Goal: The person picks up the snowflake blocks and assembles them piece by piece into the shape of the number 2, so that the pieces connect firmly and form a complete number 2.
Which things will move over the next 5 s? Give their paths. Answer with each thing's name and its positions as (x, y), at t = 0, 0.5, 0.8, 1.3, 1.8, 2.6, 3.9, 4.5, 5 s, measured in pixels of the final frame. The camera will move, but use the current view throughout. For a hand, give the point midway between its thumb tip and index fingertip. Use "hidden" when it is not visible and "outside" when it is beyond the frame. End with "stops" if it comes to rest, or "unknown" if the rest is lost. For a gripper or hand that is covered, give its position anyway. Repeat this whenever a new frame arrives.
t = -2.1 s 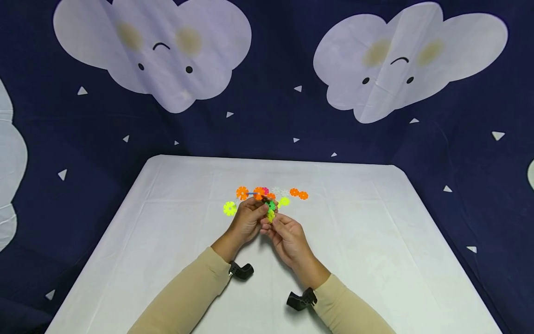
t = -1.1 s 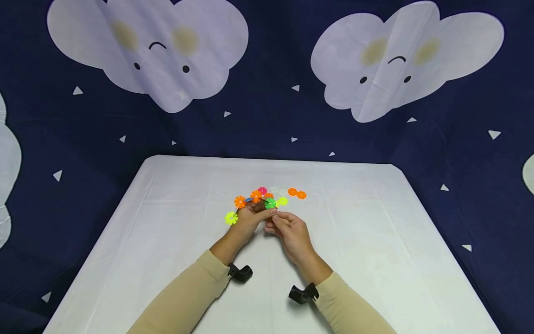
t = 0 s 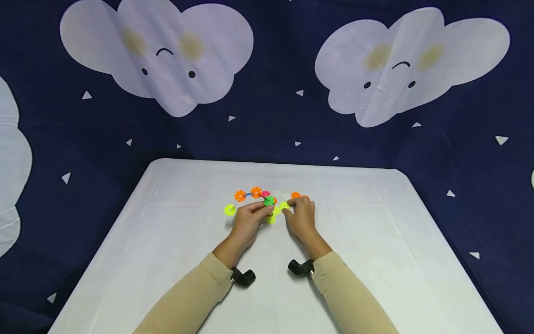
yellow snowflake block: (285, 206) (272, 217) (269, 220) (271, 220) (271, 221) (273, 219) (276, 216) (273, 217) (271, 217)
right hand: (286, 206) (278, 216) (273, 221) (275, 220) (275, 220) (277, 219) (279, 217) (286, 214) (299, 205)

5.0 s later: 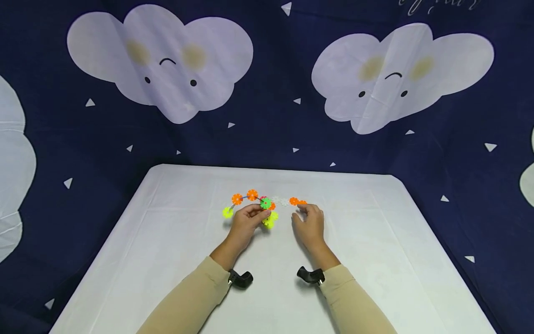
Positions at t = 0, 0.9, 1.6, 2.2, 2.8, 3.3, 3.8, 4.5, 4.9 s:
multicolored snowflake block chain: (251, 196) (250, 196) (248, 197) (246, 202) (248, 207) (251, 211) (257, 202) (251, 194) (248, 193)
yellow snowflake block: (270, 221) (268, 220) (268, 220) (268, 219) (271, 220) (272, 221) (274, 215) (266, 207) (264, 206)
orange snowflake block: (302, 203) (297, 214) (274, 227) (273, 227) (276, 224) (277, 227) (279, 222) (268, 216) (267, 216)
left hand: (270, 212) (269, 212) (267, 210) (266, 212) (272, 216) (273, 218) (275, 214) (263, 205) (261, 203)
right hand: (297, 210) (296, 215) (274, 227) (273, 228) (276, 226) (276, 227) (278, 224) (276, 224) (268, 226)

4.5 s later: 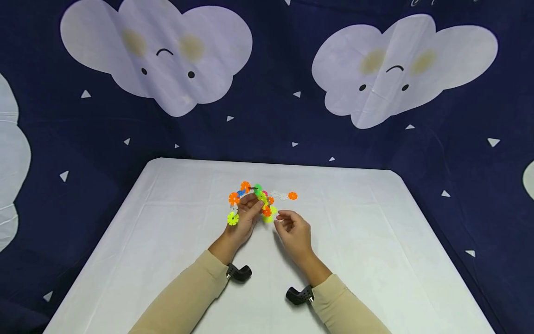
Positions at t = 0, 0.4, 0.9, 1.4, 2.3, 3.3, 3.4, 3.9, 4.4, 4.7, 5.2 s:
multicolored snowflake block chain: (249, 188) (247, 187) (247, 187) (246, 187) (237, 185) (239, 186) stops
left hand: (262, 200) (260, 197) (259, 198) (259, 197) (251, 194) (253, 195) (253, 195) (255, 195) stops
right hand: (275, 219) (267, 221) (265, 219) (265, 224) (266, 214) stops

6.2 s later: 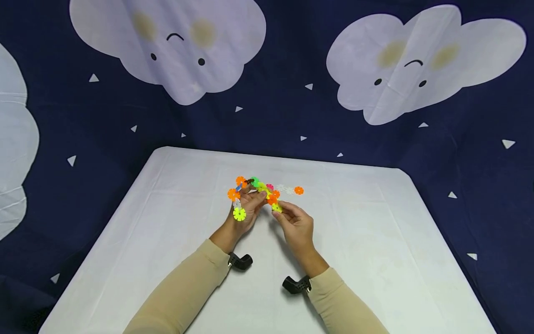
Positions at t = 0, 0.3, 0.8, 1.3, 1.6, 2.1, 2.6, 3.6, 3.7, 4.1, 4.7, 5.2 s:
multicolored snowflake block chain: (248, 182) (247, 181) (248, 181) (249, 182) (251, 182) (254, 179) (244, 173) stops
yellow snowflake block: (267, 191) (266, 191) (268, 192) (268, 192) (269, 192) (270, 192) (257, 186) (255, 184) (255, 184) (256, 184) stops
yellow snowflake block: (276, 208) (275, 207) (277, 207) (277, 208) (277, 208) (280, 208) (266, 200) (264, 199) (264, 199) (264, 199) (268, 199) (269, 199)
left hand: (264, 190) (261, 189) (263, 190) (266, 192) (266, 191) (279, 200) (267, 193) stops

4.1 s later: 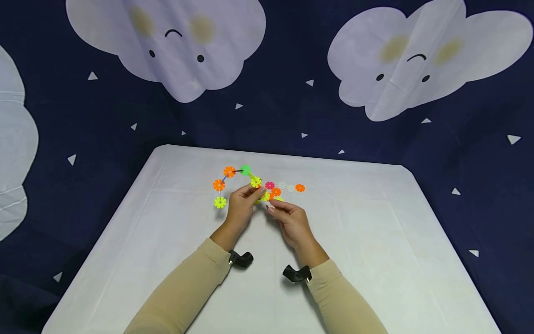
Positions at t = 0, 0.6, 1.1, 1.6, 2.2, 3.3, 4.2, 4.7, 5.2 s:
multicolored snowflake block chain: (242, 171) (245, 171) (245, 170) (245, 170) (247, 172) (251, 171) (257, 167) (247, 163) (240, 161)
yellow snowflake block: (256, 182) (260, 183) (260, 183) (259, 182) (262, 184) (264, 183) (267, 181) (256, 176) (248, 173)
yellow snowflake block: (264, 197) (269, 197) (269, 197) (269, 196) (272, 198) (275, 198) (271, 195) (260, 191) (253, 187)
white snowflake block: (269, 205) (271, 205) (269, 206) (272, 205) (273, 204) (273, 204) (273, 203) (262, 198) (256, 195)
left hand: (266, 189) (268, 189) (268, 189) (267, 188) (269, 189) (274, 190) (271, 192) (261, 186) (253, 182)

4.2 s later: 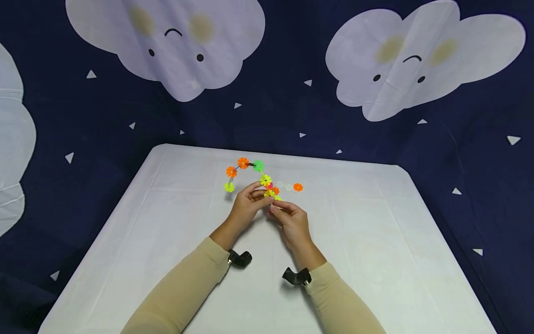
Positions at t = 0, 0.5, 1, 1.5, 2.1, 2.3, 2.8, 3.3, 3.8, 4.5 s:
multicolored snowflake block chain: (255, 166) (246, 163) (239, 160) (243, 161) stops
yellow snowflake block: (265, 180) (255, 176) (246, 172) (251, 174) stops
yellow snowflake block: (270, 194) (258, 190) (251, 186) (254, 188) (257, 189) (258, 190) (261, 188) stops
white snowflake block: (271, 202) (261, 197) (255, 194) (257, 196) (260, 198) stops
yellow snowflake block: (277, 199) (277, 199) (277, 199) (277, 201) (267, 205) stops
left hand: (269, 191) (260, 185) (252, 181) (255, 184) stops

